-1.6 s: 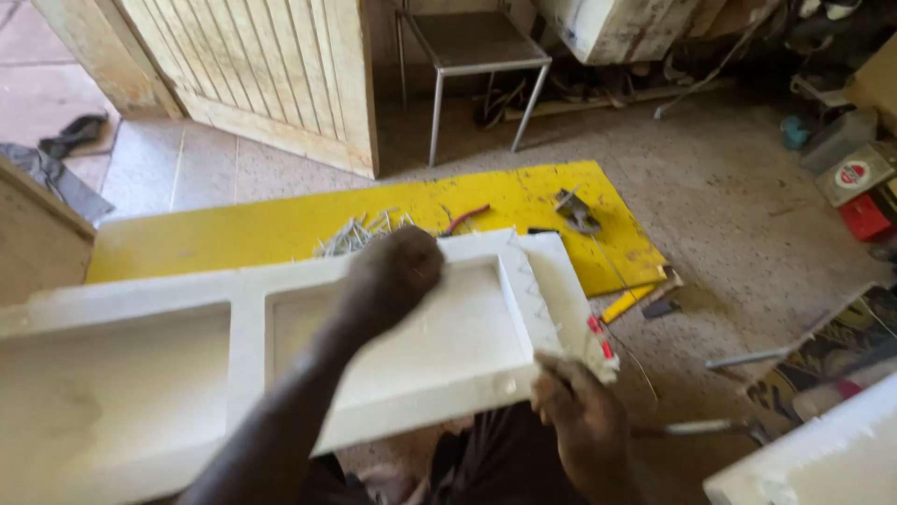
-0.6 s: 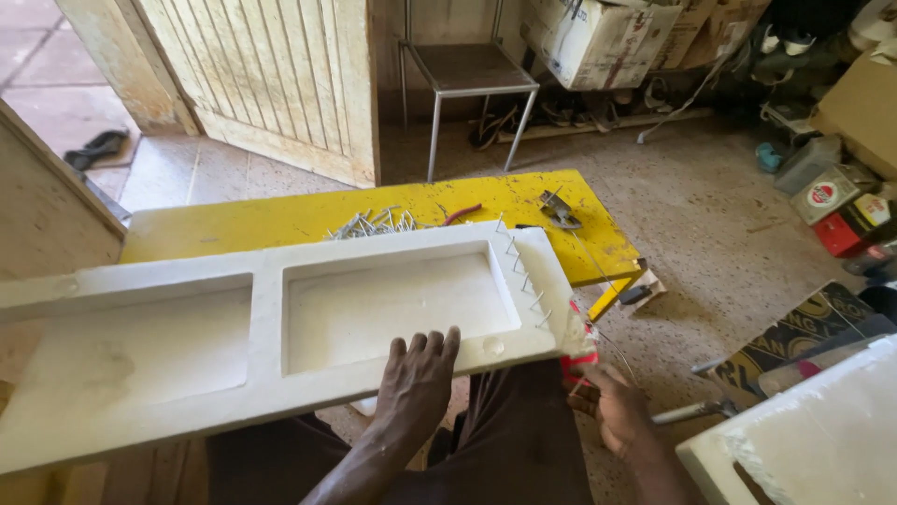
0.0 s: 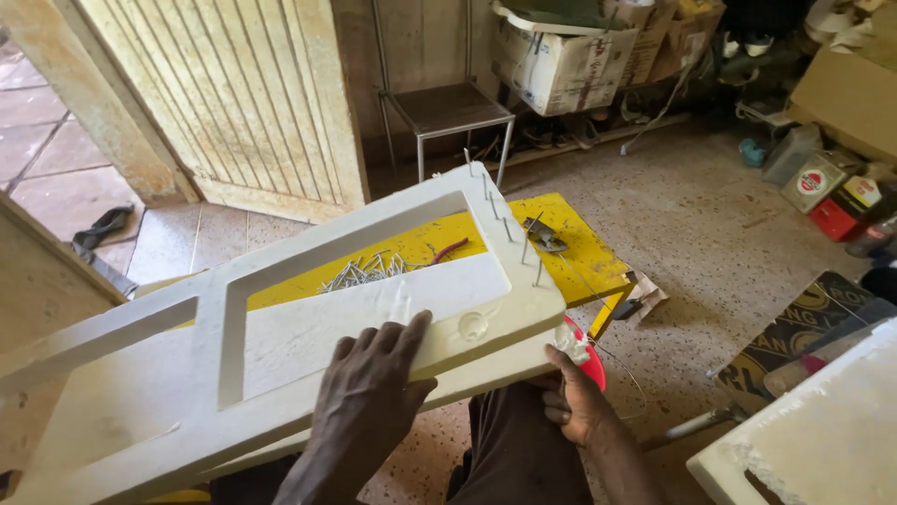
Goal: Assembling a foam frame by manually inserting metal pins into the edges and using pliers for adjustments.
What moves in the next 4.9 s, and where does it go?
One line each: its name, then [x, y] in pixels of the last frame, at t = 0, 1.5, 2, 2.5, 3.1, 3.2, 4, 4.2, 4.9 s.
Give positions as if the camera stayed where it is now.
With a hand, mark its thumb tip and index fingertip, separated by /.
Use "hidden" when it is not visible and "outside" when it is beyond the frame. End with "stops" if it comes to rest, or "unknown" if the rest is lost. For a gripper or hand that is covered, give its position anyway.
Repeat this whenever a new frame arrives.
white foam frame with two openings: [224, 351] [224, 307] [199, 313] [226, 289] [222, 269] [226, 267] [249, 294] [249, 292] [267, 304]
solid white foam slab: [301, 351] [743, 366] [708, 359] stops
black smartphone: [516, 269] [516, 269] [516, 269] [516, 269] [519, 268] [516, 267] [518, 244] stops
red-handled pliers: [446, 252] [446, 252] [446, 252] [446, 252] [446, 252] [446, 252] [417, 254] [425, 232] [459, 233]
left hand: [431, 389]/[423, 312] [435, 338]/[420, 257] [405, 324]/[390, 255] [393, 300]/[384, 235] [380, 277]/[368, 213] [382, 285]/[376, 222] [396, 296]/[402, 260] [397, 300]/[404, 261] [403, 309]/[412, 281]
right hand: [547, 350]/[541, 358] [838, 393]/[831, 389] [526, 362]/[526, 362] [498, 336]/[491, 338] [498, 296]/[515, 288] [504, 288]/[537, 284] [467, 264]/[483, 264] [447, 269]/[472, 273] [484, 238]/[496, 260]

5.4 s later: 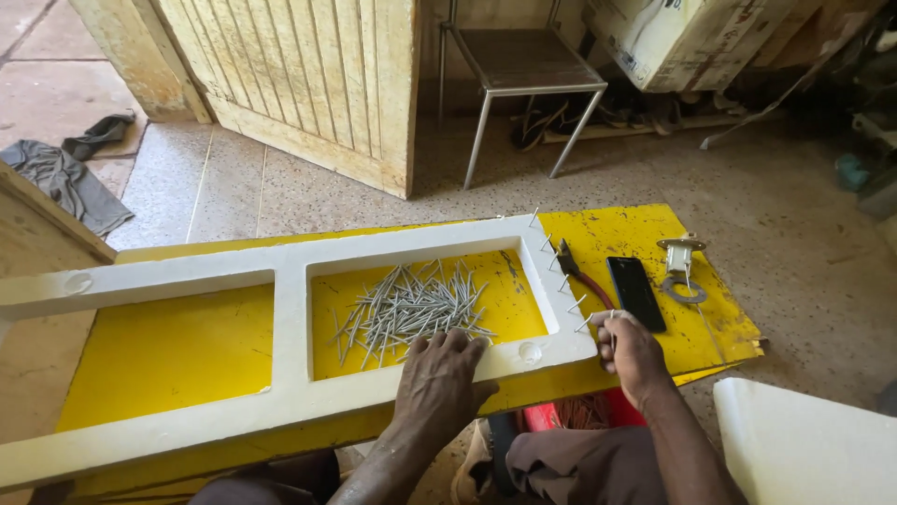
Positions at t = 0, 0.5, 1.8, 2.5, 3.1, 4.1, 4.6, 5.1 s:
thin metal pin: [612, 325] hidden [639, 321] [596, 336] stops
left hand: [499, 387]/[482, 341] [500, 390]/[485, 352] [531, 374]/[528, 327] [537, 376]/[576, 355] stops
right hand: [612, 324]/[591, 322] [574, 288]/[586, 301] [635, 316]/[622, 304] [602, 333]/[606, 327] [599, 327]/[600, 324] [598, 329]/[603, 329] [589, 336]/[595, 337] [600, 333]/[605, 332]

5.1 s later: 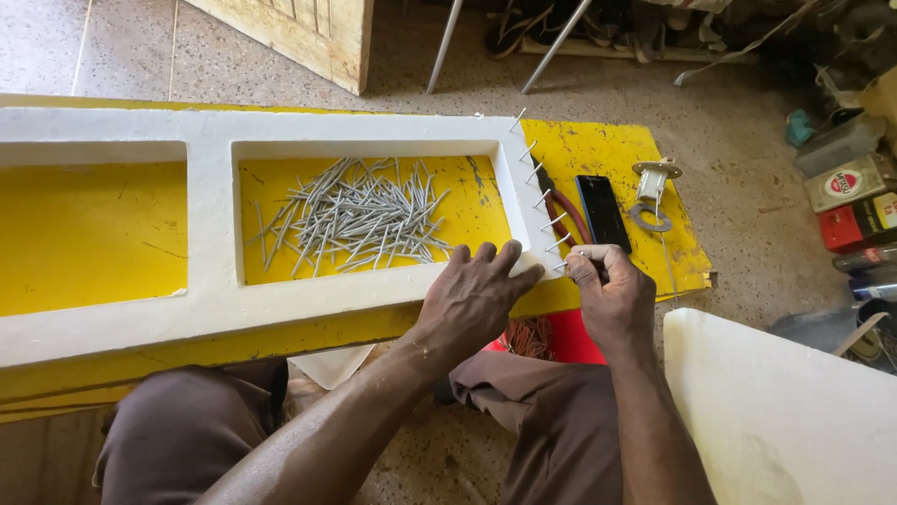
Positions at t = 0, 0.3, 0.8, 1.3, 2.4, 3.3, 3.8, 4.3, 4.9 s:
thin metal pin: [566, 262] [562, 266] [563, 264] [567, 257] hidden [566, 257] [565, 260] [535, 240] [504, 203]
left hand: [498, 292]/[542, 273] [497, 293]/[542, 273] [500, 295]/[543, 274] [501, 292]/[542, 272] [501, 288]/[530, 278] [505, 295]/[533, 272] [508, 298]/[533, 273] [529, 253]/[529, 247] [481, 227]/[495, 215]
right hand: [573, 254]/[576, 255] [566, 256]/[572, 257] [568, 256]/[570, 258] [588, 235]/[587, 231] [521, 191]/[523, 166] [585, 239]/[595, 242] [583, 240]/[586, 240] [551, 234]/[555, 230] [566, 240]/[585, 209]

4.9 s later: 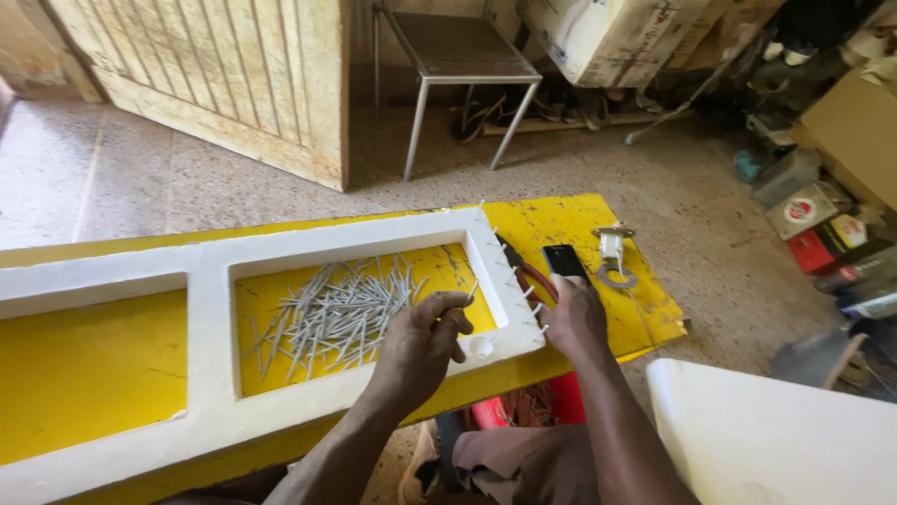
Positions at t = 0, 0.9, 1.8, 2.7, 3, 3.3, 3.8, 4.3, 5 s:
red-handled pliers: [530, 274] [594, 242] [418, 307] [411, 307] [418, 312] [416, 311] [412, 303] [405, 313] [401, 310]
thin metal pin: [472, 290] [446, 276] [369, 269] [359, 277] [366, 281] [367, 278] [361, 262] stops
left hand: [456, 315]/[467, 302] [433, 293]/[449, 291] [361, 277]/[370, 287] [346, 280]/[331, 333] [355, 285]/[325, 329] [355, 282]/[340, 329] [350, 287]/[368, 313] [354, 287]/[372, 315] [350, 275]/[333, 319]
right hand: [542, 309]/[554, 278] [585, 301]/[592, 283] [411, 358]/[397, 346] [406, 344]/[405, 346] [412, 343]/[427, 360] [412, 340]/[421, 350] [401, 342]/[407, 355] [398, 346]/[394, 344] [395, 345]/[399, 347]

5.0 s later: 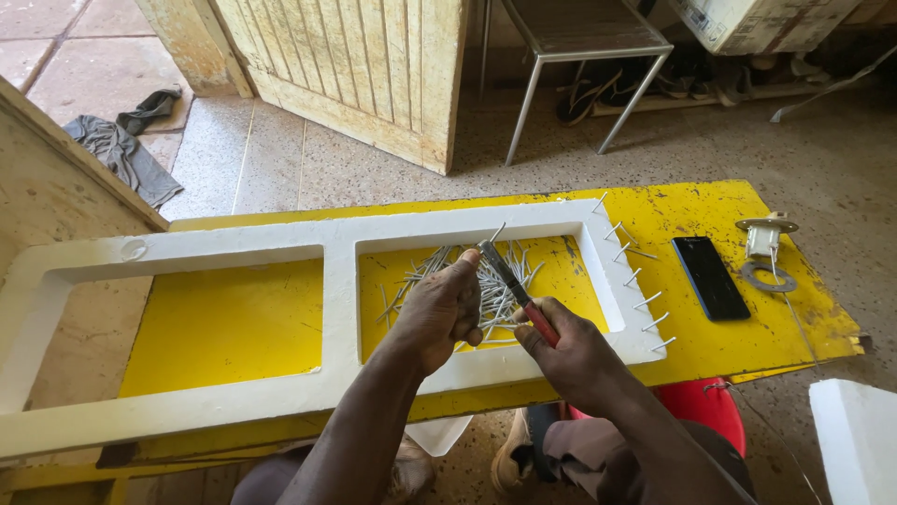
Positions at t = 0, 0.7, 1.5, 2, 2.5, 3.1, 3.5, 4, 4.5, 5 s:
red-handled pliers: [519, 292] [520, 292] [542, 292] [534, 291] [528, 294] [541, 294] [540, 295] [536, 298] [564, 301] [670, 377]
thin metal pin: [493, 237] [492, 244] [497, 255] [503, 244] [500, 246] [502, 250] [502, 253] [495, 259] [520, 253] [613, 326]
left hand: [478, 253]/[462, 295] [467, 253]/[475, 292] [473, 258]/[496, 285] [490, 258]/[467, 289] [497, 260]/[495, 251] [498, 262]/[511, 269] [505, 267]/[505, 282] [487, 260]/[495, 296] [506, 260]/[516, 292] [608, 327]/[580, 342]
right hand: [516, 326]/[518, 329] [517, 329]/[516, 339] [542, 325]/[541, 299] [530, 328]/[530, 312] [527, 334]/[537, 298] [536, 329]/[527, 329] [540, 329]/[530, 319] [542, 331]/[536, 301] [564, 338]/[568, 293] [701, 429]/[673, 362]

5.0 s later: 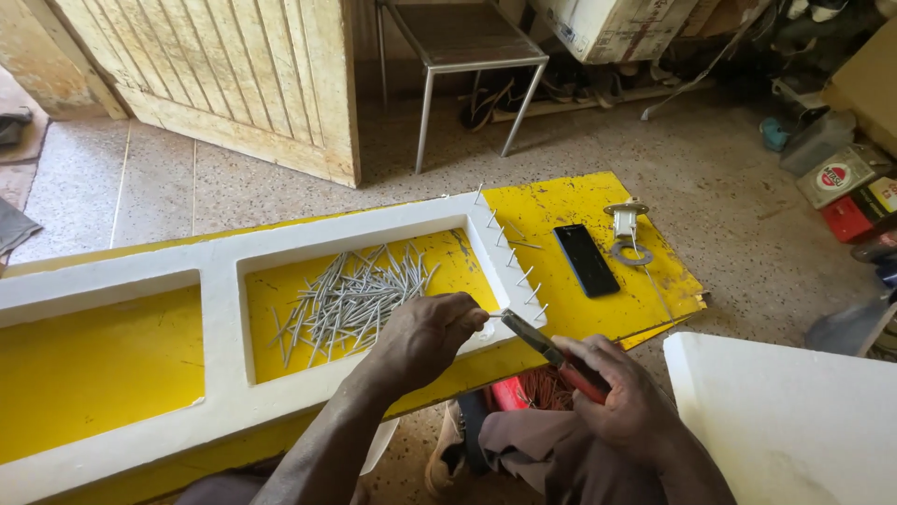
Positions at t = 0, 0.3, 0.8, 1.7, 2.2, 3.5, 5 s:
red-handled pliers: [549, 352] [560, 336] [565, 343] [556, 313] [549, 349] stops
thin metal pin: [495, 314] [498, 307] [520, 309] [510, 322] hidden [542, 306] [542, 309]
left hand: [484, 316]/[464, 333] [486, 310]/[476, 310] [510, 326]/[495, 337] [485, 329]/[488, 329] [521, 337]/[523, 306] [531, 363]/[538, 323] [530, 368]/[534, 326]
right hand: [579, 394]/[552, 338] [583, 361]/[585, 327] [558, 362]/[556, 339] [559, 345]/[580, 307] [530, 351]/[534, 311] [555, 294]/[556, 289] [554, 291]/[556, 289]

